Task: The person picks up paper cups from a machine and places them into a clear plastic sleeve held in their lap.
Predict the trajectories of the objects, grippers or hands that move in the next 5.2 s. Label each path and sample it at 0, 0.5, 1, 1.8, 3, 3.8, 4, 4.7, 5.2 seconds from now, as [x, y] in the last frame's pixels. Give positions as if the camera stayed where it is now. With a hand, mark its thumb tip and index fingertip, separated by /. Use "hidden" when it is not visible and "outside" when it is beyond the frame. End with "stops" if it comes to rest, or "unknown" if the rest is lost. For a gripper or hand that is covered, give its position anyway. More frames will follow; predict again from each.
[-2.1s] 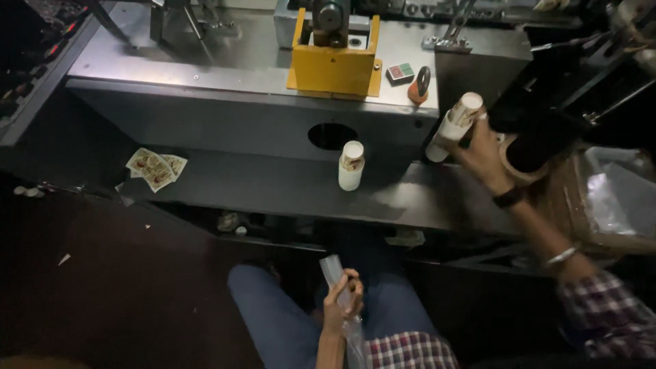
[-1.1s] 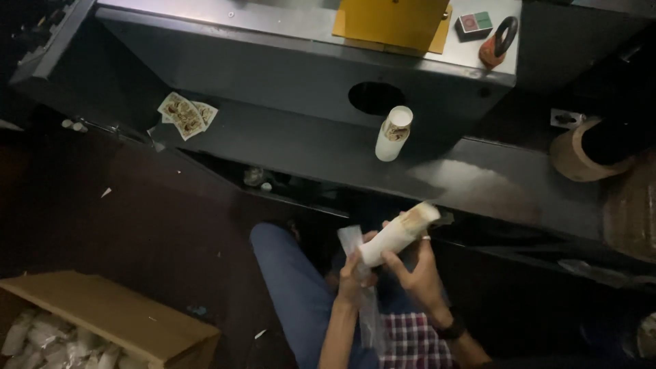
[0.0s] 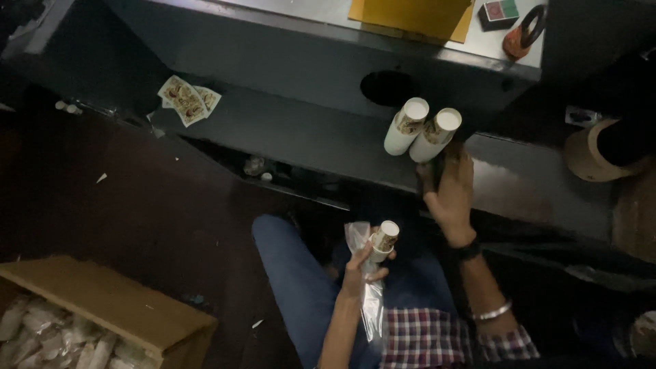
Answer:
bundle of clear plastic sleeves: [369, 282] [370, 280] [368, 278] [376, 270] stops
tall stack of paper cups: [435, 136] [435, 136] [435, 136] [435, 136] [440, 134] [474, 146] [470, 151] [476, 174] [478, 165]
short stack of paper cups: [382, 242] [384, 245] [376, 242] [520, 102] stops
right hand: [420, 166]/[445, 144] [439, 190]/[456, 165] [420, 172]/[453, 143] [482, 153]/[524, 128] [430, 147]/[461, 115] [460, 161]/[491, 128] [457, 156]/[489, 123] [462, 190]/[486, 171] [463, 179]/[508, 139]

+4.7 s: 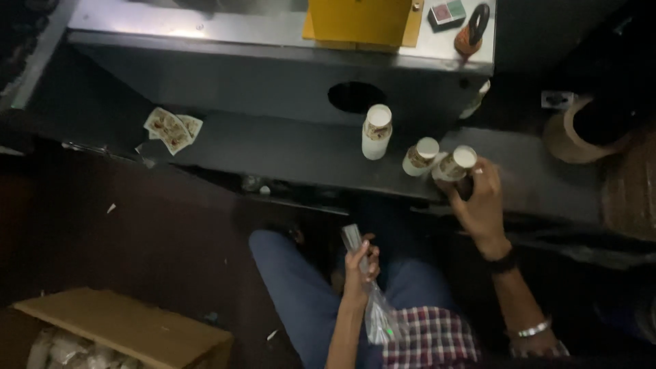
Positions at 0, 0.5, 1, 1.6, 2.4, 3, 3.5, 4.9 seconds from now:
bundle of clear plastic sleeves: [367, 275] [366, 272] [364, 269] [357, 266] [350, 286] [348, 286] [335, 285] [409, 189]
tall stack of paper cups: [453, 166] [449, 158] [476, 128] [428, 144] stops
single clear plastic sleeve: hidden hidden hidden hidden hidden [371, 282] [324, 281] [468, 120]
left hand: [367, 241]/[373, 237] [366, 239]/[372, 234] [362, 237]/[367, 232] [357, 238]/[361, 233] [357, 281]/[342, 266] [358, 278]/[360, 274] [351, 270]/[358, 269] [425, 155]/[430, 159]
right hand: [440, 184]/[462, 162] [436, 174]/[472, 128] [435, 147]/[467, 105] [423, 167]/[436, 144] [353, 301]/[355, 294] [377, 261]/[378, 269] [366, 262]/[354, 257] [458, 127]/[455, 117]

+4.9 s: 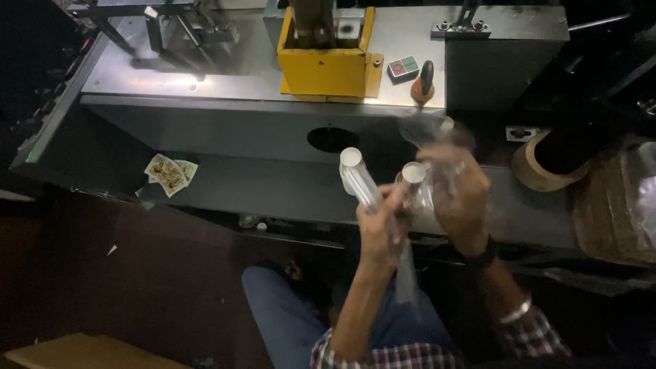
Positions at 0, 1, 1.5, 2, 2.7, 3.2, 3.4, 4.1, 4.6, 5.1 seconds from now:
bundle of clear plastic sleeves: [385, 225] [336, 336] [290, 344] [250, 351] [345, 296] stops
tall stack of paper cups: [412, 184] [357, 345] [330, 350] hidden hidden hidden hidden hidden hidden hidden
single clear plastic sleeve: [433, 164] [357, 336] [332, 345] hidden hidden hidden hidden hidden hidden hidden
left hand: [397, 195]/[404, 198] [354, 336]/[358, 319] unknown
right hand: [426, 170]/[422, 161] [361, 295]/[355, 309] [342, 339]/[331, 325] [348, 278]/[342, 278] [355, 274]/[348, 263] [354, 276]/[347, 252] [354, 278]/[343, 246] [349, 276]/[336, 252] [348, 275]/[336, 253] [348, 275]/[336, 260]

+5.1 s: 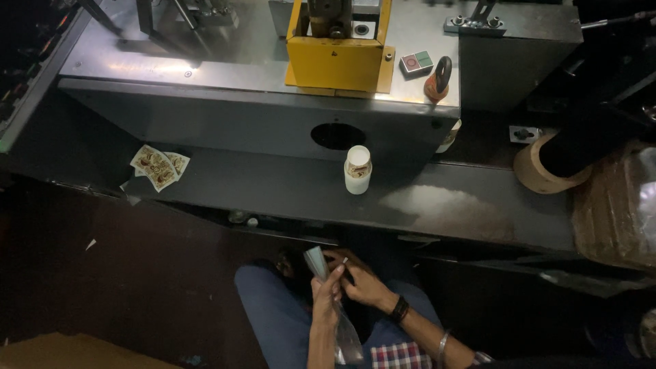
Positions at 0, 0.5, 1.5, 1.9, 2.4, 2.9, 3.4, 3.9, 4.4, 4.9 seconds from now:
right hand: [340, 277]/[328, 262] [339, 276]/[327, 252] [340, 277]/[329, 249] [339, 277]/[327, 253] [341, 278]/[327, 253] [339, 278]/[326, 259] [340, 279]/[329, 246] [341, 280]/[333, 264] [341, 282]/[334, 265] [343, 283]/[331, 251]

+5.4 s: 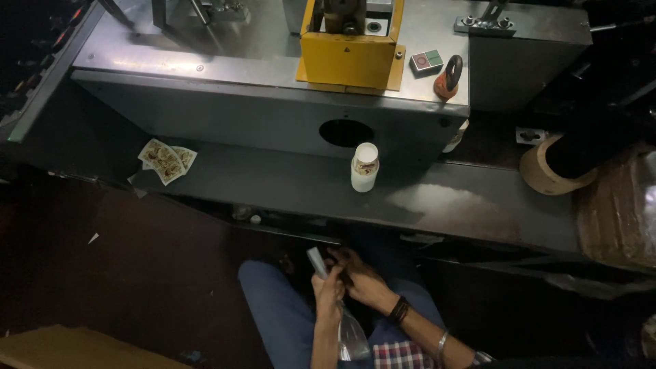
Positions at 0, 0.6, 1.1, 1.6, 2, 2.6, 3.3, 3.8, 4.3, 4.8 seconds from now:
left hand: [340, 267]/[333, 270] [331, 260]/[335, 264] [327, 264]/[343, 260] [333, 266]/[335, 268] [332, 266]/[335, 269] [334, 265]/[335, 266] [334, 265]/[334, 270] [334, 266]/[333, 270] [336, 265]/[338, 267] [336, 266]/[338, 270]
right hand: [342, 279]/[332, 253] [347, 274]/[334, 255] [341, 270]/[332, 262] [337, 275]/[329, 273] [336, 272]/[331, 264] [335, 274]/[330, 258] [336, 273]/[330, 260] [334, 274]/[329, 260] [335, 274]/[331, 254] [335, 274]/[330, 254]

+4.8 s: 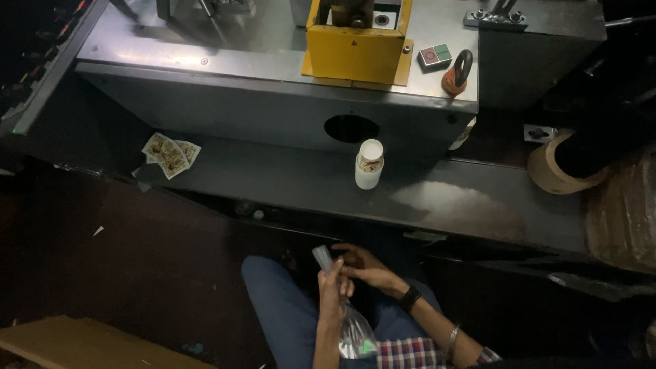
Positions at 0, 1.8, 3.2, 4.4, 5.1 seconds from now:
bundle of clear plastic sleeves: [341, 298] [337, 279] [343, 302] stops
tall stack of paper cups: hidden outside [412, 189] [382, 172] [382, 172]
printed paper cup: hidden hidden hidden [376, 226] [405, 148]
left hand: [341, 260]/[342, 264] [328, 242]/[341, 238] [336, 256]/[355, 250] [341, 261]/[357, 251] [336, 259]/[352, 246]
right hand: [340, 268]/[334, 248] outside [392, 204]/[409, 182] [371, 239]/[377, 205] [395, 158]/[418, 123]

